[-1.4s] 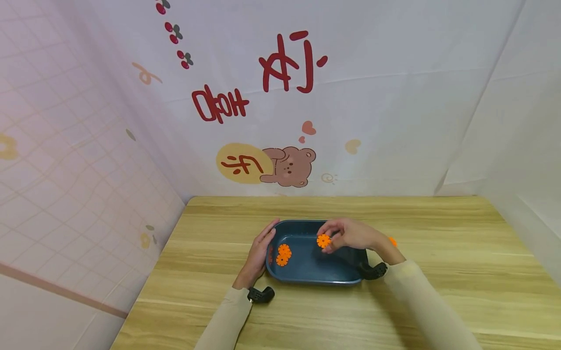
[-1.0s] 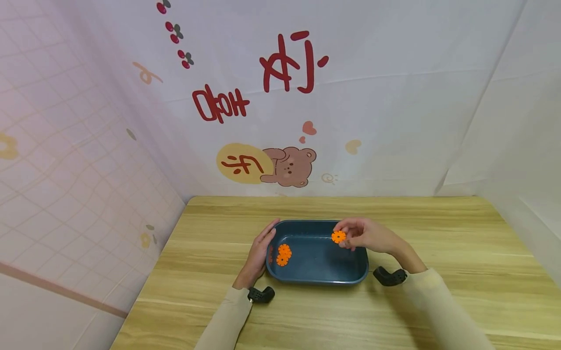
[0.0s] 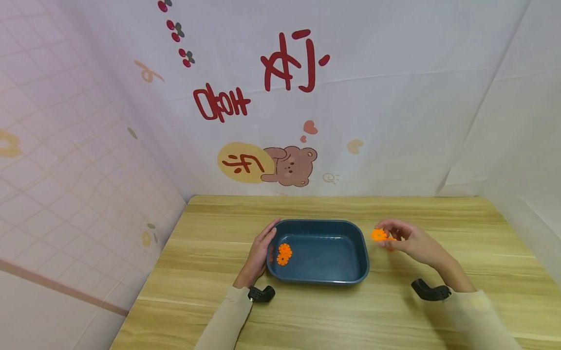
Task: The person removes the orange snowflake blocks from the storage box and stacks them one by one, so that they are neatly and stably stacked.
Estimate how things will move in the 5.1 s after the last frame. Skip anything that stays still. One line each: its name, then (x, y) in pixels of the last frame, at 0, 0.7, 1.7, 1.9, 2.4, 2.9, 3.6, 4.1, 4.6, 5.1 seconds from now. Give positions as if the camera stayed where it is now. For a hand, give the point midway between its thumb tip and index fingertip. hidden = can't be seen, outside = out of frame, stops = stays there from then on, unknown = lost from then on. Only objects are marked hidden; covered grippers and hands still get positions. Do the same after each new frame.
orange snowflake block: (379, 235) (393, 236) (391, 240) stops
right hand: (382, 239) (396, 239) (393, 244) (392, 244) (392, 244) (392, 244) (373, 225) (324, 225) (290, 247) (284, 250)

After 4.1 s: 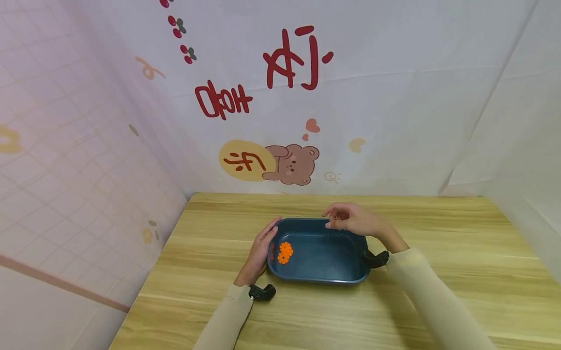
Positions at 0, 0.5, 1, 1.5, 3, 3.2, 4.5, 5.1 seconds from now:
orange snowflake block: (285, 248) (285, 248) (285, 247) (286, 248) (298, 245) (301, 242) (332, 228) (364, 223)
right hand: (326, 224) (291, 246) (285, 249) (286, 250) (297, 246) (299, 244) (332, 232) (363, 227)

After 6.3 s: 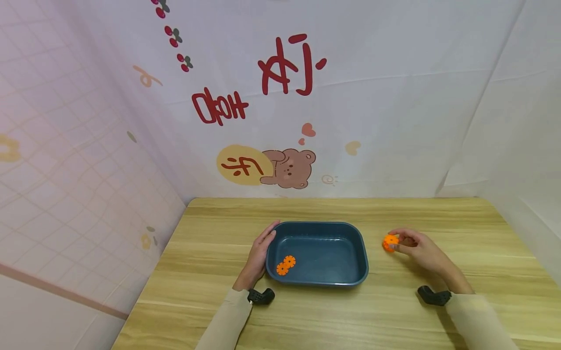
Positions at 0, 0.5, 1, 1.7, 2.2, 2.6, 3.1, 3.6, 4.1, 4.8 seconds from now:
right hand: (393, 243) (391, 245) (391, 246) (391, 246) (393, 240) (382, 228) (334, 225) (298, 242) (286, 259) (287, 262)

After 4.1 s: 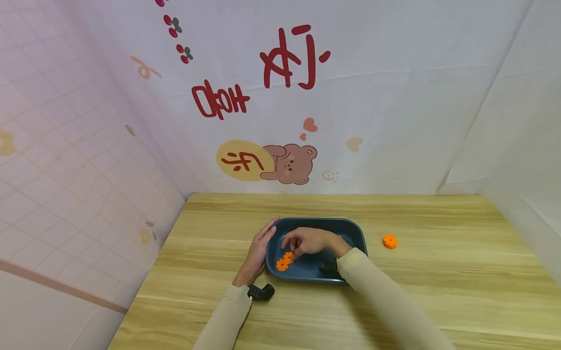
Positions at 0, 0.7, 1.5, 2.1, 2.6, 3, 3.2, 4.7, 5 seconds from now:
orange snowflake block: (289, 258) (288, 258) (290, 256) (291, 253) (299, 237) (309, 231) (313, 230) (357, 227) (368, 227)
right hand: (287, 256) (287, 258) (291, 259) (292, 254) (296, 238) (308, 231) (313, 230) (359, 232) (370, 231)

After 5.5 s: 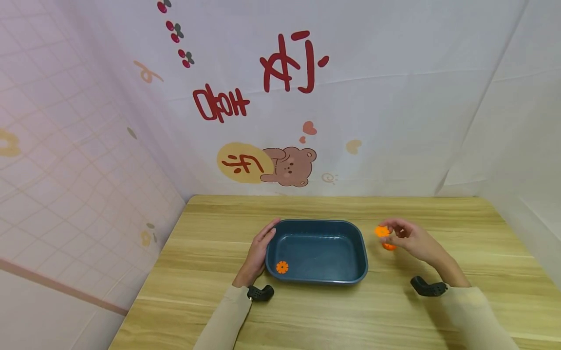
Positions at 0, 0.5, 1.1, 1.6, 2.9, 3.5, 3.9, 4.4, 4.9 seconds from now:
orange snowflake block: (383, 231) (389, 235) (391, 238) (391, 238) stops
right hand: (384, 235) (391, 239) (393, 241) (392, 241) (391, 241) (384, 223) (364, 214) (327, 220) (296, 239)

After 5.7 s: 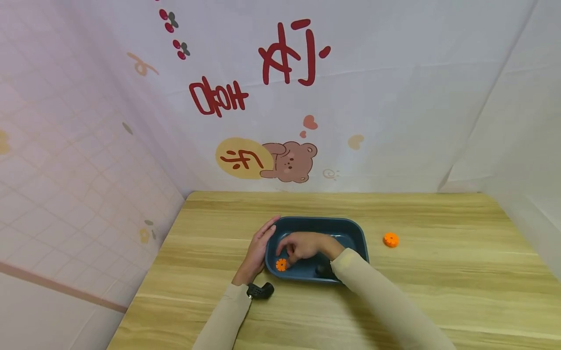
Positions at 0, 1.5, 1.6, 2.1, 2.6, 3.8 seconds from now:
orange snowflake block: (281, 264) (286, 264) (286, 264) (287, 261) (296, 253) (320, 234)
right hand: (282, 264) (287, 265) (287, 265) (289, 262) (294, 252) (319, 238)

